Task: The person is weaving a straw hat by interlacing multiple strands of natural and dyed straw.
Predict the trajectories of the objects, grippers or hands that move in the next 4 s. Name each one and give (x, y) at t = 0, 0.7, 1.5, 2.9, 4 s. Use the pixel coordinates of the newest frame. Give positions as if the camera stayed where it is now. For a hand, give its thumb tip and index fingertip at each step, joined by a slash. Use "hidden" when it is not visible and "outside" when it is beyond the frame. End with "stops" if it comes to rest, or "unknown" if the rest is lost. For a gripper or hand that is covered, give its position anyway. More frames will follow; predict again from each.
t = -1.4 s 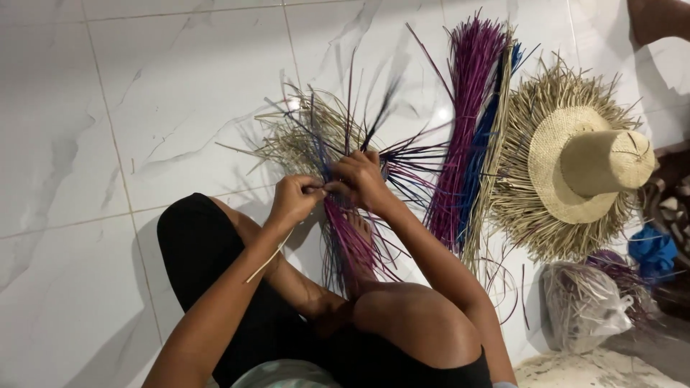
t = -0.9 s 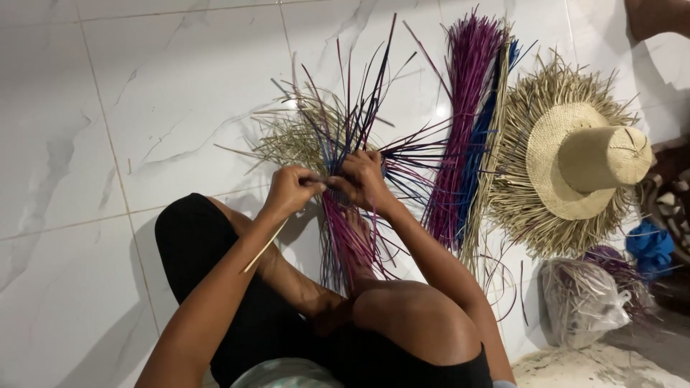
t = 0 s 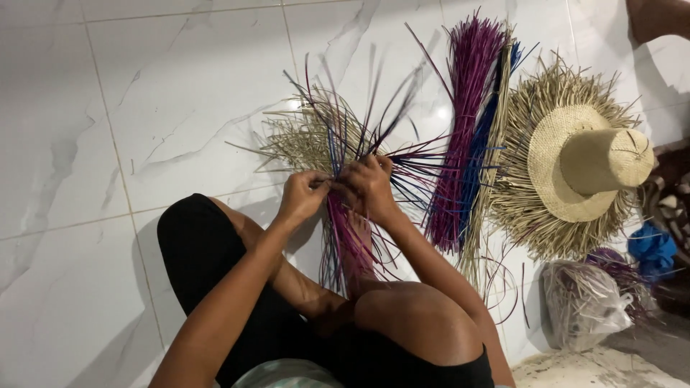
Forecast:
left hand: (333, 185)/(332, 179) (331, 183)/(333, 177) (337, 183)/(332, 181) (338, 184)/(330, 191) (352, 177)/(338, 179)
right hand: (332, 187)/(340, 183) (334, 179)/(343, 178) (344, 191)/(342, 192) (346, 190)/(345, 189) (332, 216)/(324, 210)

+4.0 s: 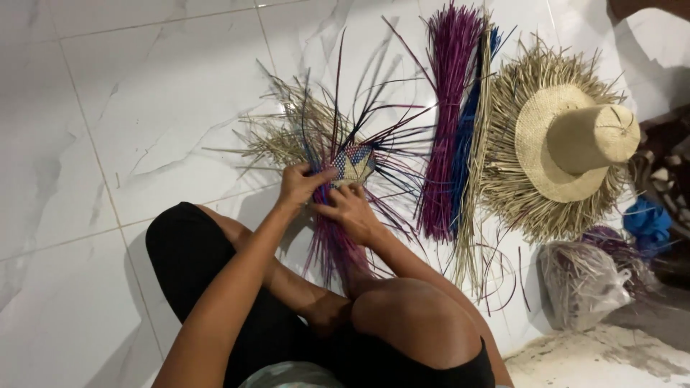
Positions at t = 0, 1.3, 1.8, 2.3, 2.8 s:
partly woven purple, blue and natural straw hat: (348, 168) (337, 147) (359, 157) (368, 180) (366, 184)
left hand: (338, 173)/(326, 177) (333, 147)/(313, 158) (303, 161)/(347, 175) (274, 120)/(253, 119) (343, 181)/(333, 184)
right hand: (322, 214)/(314, 209) (356, 193)/(358, 163) (374, 211)/(379, 175) (355, 230)/(386, 198) (359, 247)/(365, 222)

